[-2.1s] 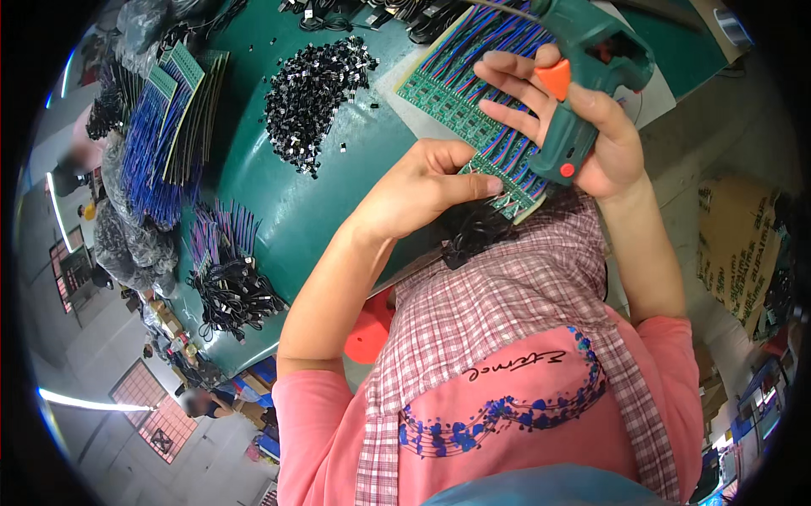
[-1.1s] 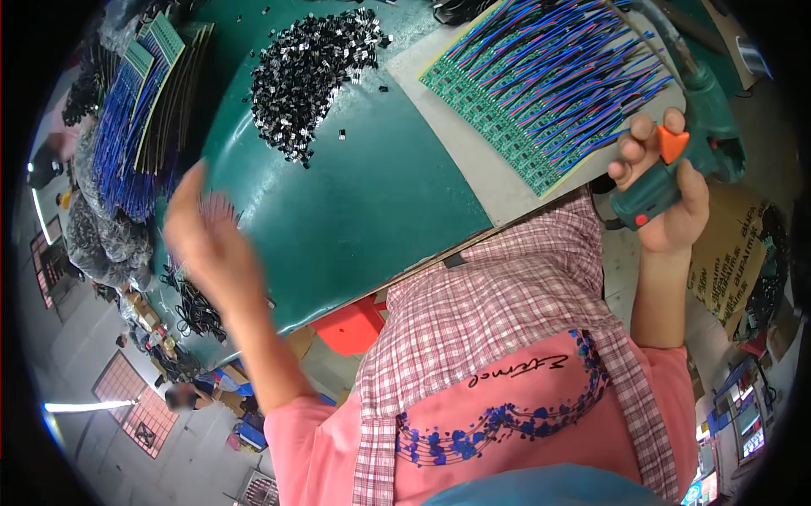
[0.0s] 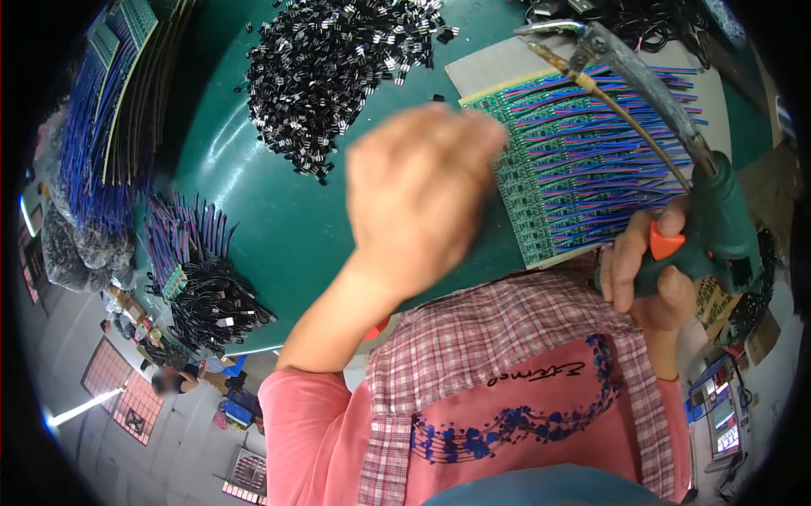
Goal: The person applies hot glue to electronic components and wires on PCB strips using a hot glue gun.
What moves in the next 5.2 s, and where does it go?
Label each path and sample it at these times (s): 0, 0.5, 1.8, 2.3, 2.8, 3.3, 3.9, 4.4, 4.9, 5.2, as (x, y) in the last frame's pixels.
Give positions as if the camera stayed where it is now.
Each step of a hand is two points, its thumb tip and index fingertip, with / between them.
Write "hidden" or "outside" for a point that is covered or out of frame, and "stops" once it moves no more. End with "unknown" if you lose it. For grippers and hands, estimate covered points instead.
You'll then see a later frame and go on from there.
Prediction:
green soldering gun with orange trigger: (716, 234) (668, 192) (672, 171) (706, 188) (655, 262) (651, 258) (652, 260) (652, 261) (639, 268) (642, 271)
small black pin connector: (438, 97) (506, 190) (466, 116) (465, 114) stops
left hand: (485, 187)/(505, 138) (480, 190)/(482, 178) (461, 108)/(461, 124) stops
right hand: (672, 278)/(662, 207) (596, 242)/(593, 171) (596, 228)/(589, 147) (650, 252)/(638, 163) (589, 274)/(585, 260) (584, 271)/(580, 258) (580, 275)/(589, 255) (576, 273)/(575, 255) (581, 268)/(585, 254) (580, 271)/(590, 262)

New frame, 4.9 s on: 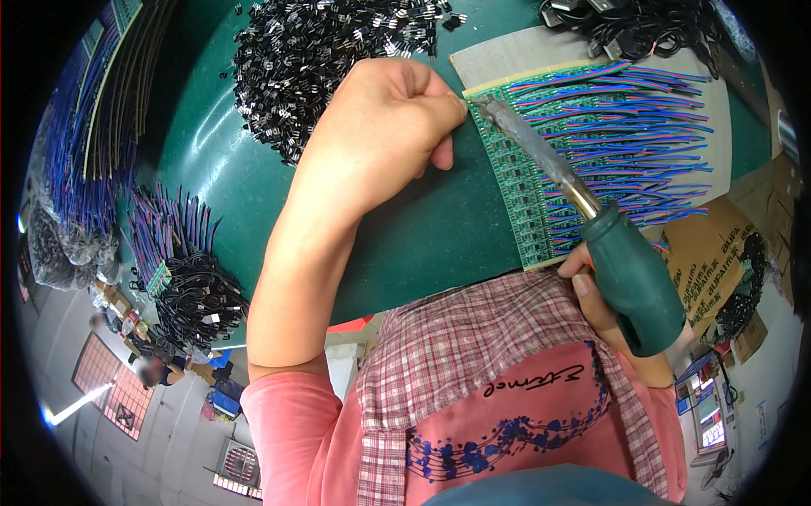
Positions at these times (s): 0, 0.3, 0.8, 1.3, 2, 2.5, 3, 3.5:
green soldering gun with orange trigger: (632, 276) (635, 278) (635, 273) (695, 226) (691, 206) (682, 227) (635, 186) (664, 241)
small black pin connector: hidden hidden hidden hidden (360, 115) (433, 170) (527, 233) (465, 126)
left hand: (461, 108)/(454, 125) (461, 108)/(454, 125) (461, 108)/(454, 125) (460, 104)/(452, 123) (348, 128)/(347, 104) (424, 179)/(414, 160) (509, 241)/(506, 224) (459, 120)/(462, 132)
right hand: (573, 273)/(578, 258) (572, 275)/(582, 266) (570, 277)/(571, 259) (610, 259)/(618, 182) (613, 237)/(622, 171) (594, 256)/(601, 198) (552, 234)/(555, 209) (592, 263)/(598, 211)

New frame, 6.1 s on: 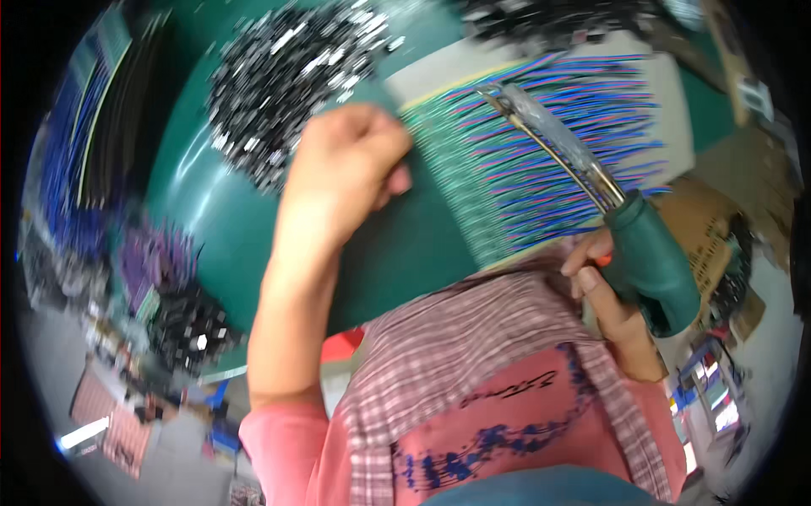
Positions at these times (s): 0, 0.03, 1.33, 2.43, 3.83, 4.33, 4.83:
green soldering gun with orange trigger: (653, 259) (666, 253) (679, 198) (639, 132) (607, 273) stops
small black pin connector: hidden hidden (356, 108) hidden (430, 158) stops
left hand: (415, 133)/(412, 152) (404, 138)/(401, 158) (348, 100)/(342, 94) (555, 255)/(538, 244) (424, 153)/(421, 167) (428, 153)/(418, 173) (429, 151)/(416, 172)
right hand: (575, 281)/(585, 256) (595, 269)/(607, 240) (608, 226)/(613, 168) (588, 192)/(550, 165) (541, 288)/(541, 267) (538, 282)/(546, 258) (540, 283)/(548, 258)

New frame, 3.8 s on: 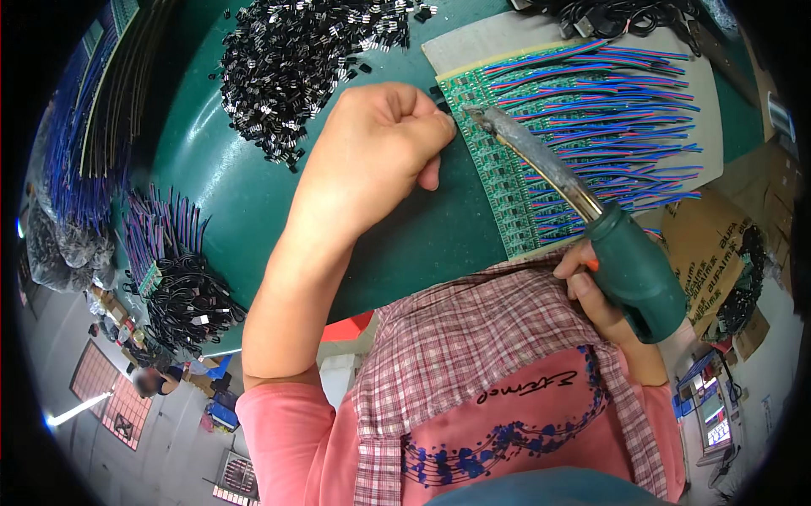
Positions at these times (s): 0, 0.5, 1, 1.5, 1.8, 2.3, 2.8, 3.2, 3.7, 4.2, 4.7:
green soldering gun with orange trigger: (635, 269) (628, 271) (629, 272) (627, 278) (664, 266) (689, 236) (686, 241) (636, 186) (628, 187) (639, 194) (649, 215)
small black pin connector: hidden hidden hidden hidden hidden (359, 53) (405, 100) (548, 255) (548, 275) (533, 266) (494, 219)
left hand: (446, 123)/(442, 139) (451, 123)/(439, 145) (453, 121)/(437, 144) (455, 121)/(439, 143) (454, 120)/(438, 141) (359, 71)/(357, 55) (398, 112)/(406, 100) (497, 254)/(520, 243) (494, 273)/(532, 271) (507, 280)/(516, 248) (477, 207)/(485, 213)
right hand: (565, 280)/(566, 257) (561, 274)/(571, 248) (563, 274)/(573, 248) (568, 276)/(575, 256) (591, 282)/(601, 240) (617, 254)/(622, 204) (611, 263)/(619, 211) (551, 258)/(560, 186) (552, 275)/(552, 195) (544, 262)/(563, 194) (560, 264)/(571, 206)

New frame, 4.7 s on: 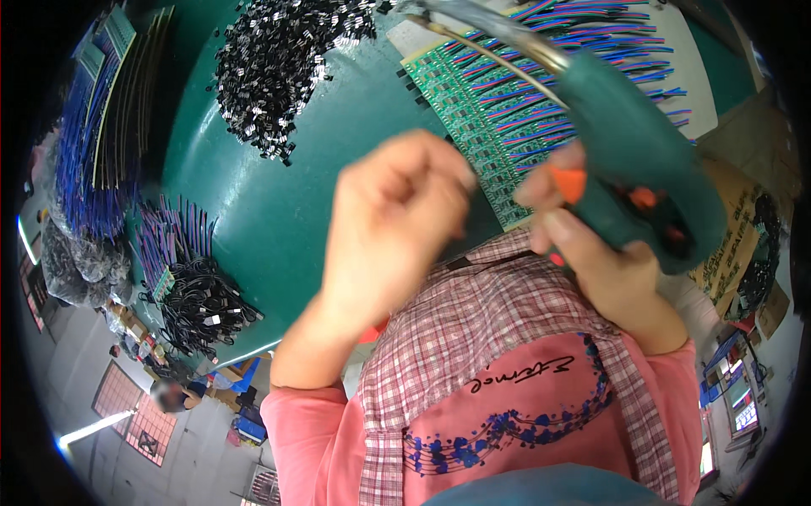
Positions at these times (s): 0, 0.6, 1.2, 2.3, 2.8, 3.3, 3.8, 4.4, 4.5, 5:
green soldering gun with orange trigger: (634, 162) (635, 242) (627, 241) (630, 252) (629, 240) (658, 219) (683, 196) (691, 199) (677, 196) (646, 193)
small black pin connector: (473, 187) (436, 119) (435, 117) stops
small black pin connector: (449, 138) (449, 138) (449, 138) (449, 138) (449, 138) (449, 138) (449, 138) (463, 150) (465, 149) (477, 199)
left hand: (457, 179)/(465, 185) (427, 114)/(433, 131) (431, 115)/(435, 131) (434, 111)/(437, 129) unknown
right hand: (549, 227)/(551, 165) (568, 255)/(564, 245) (563, 248)/(560, 228) (576, 255)/(575, 236) (566, 248)/(566, 220) (585, 242)/(586, 205) (612, 217)/(616, 171) (621, 220)/(616, 168) (609, 223)/(604, 172) (573, 224)/(566, 187)

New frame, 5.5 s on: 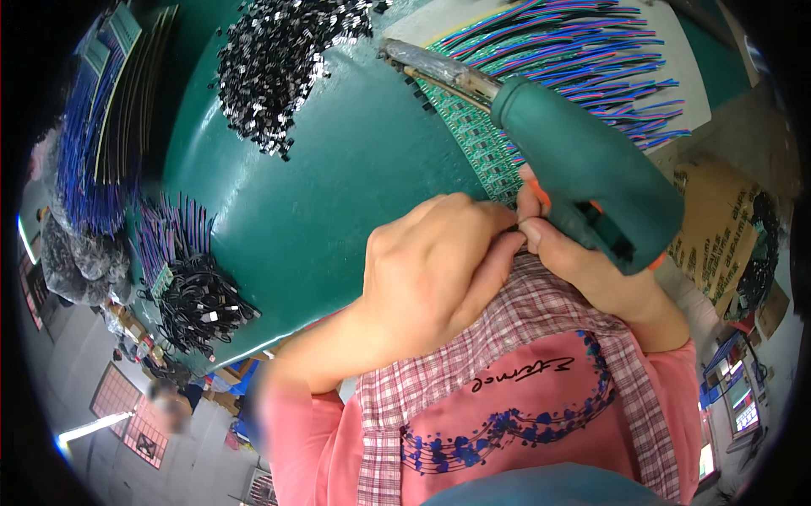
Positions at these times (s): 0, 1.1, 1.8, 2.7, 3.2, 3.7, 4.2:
green soldering gun with orange trigger: (589, 175) (640, 237) (637, 245) (642, 248) (630, 239) (625, 229) (655, 225)
small black pin connector: (518, 228) (445, 122) (446, 120) (447, 118) (440, 117) (440, 117) hidden
left hand: (495, 235)/(502, 219) (441, 115)/(440, 130) (444, 116)/(442, 135) (446, 115)/(440, 135) (432, 114)/(432, 131) (429, 99)/(422, 118) (431, 97)/(421, 115)
right hand: (523, 234)/(521, 206) (573, 244)/(563, 223) (571, 253)/(572, 229) (580, 259)/(579, 241) (569, 253)/(565, 244) (562, 245)/(557, 235) (585, 234)/(580, 209)

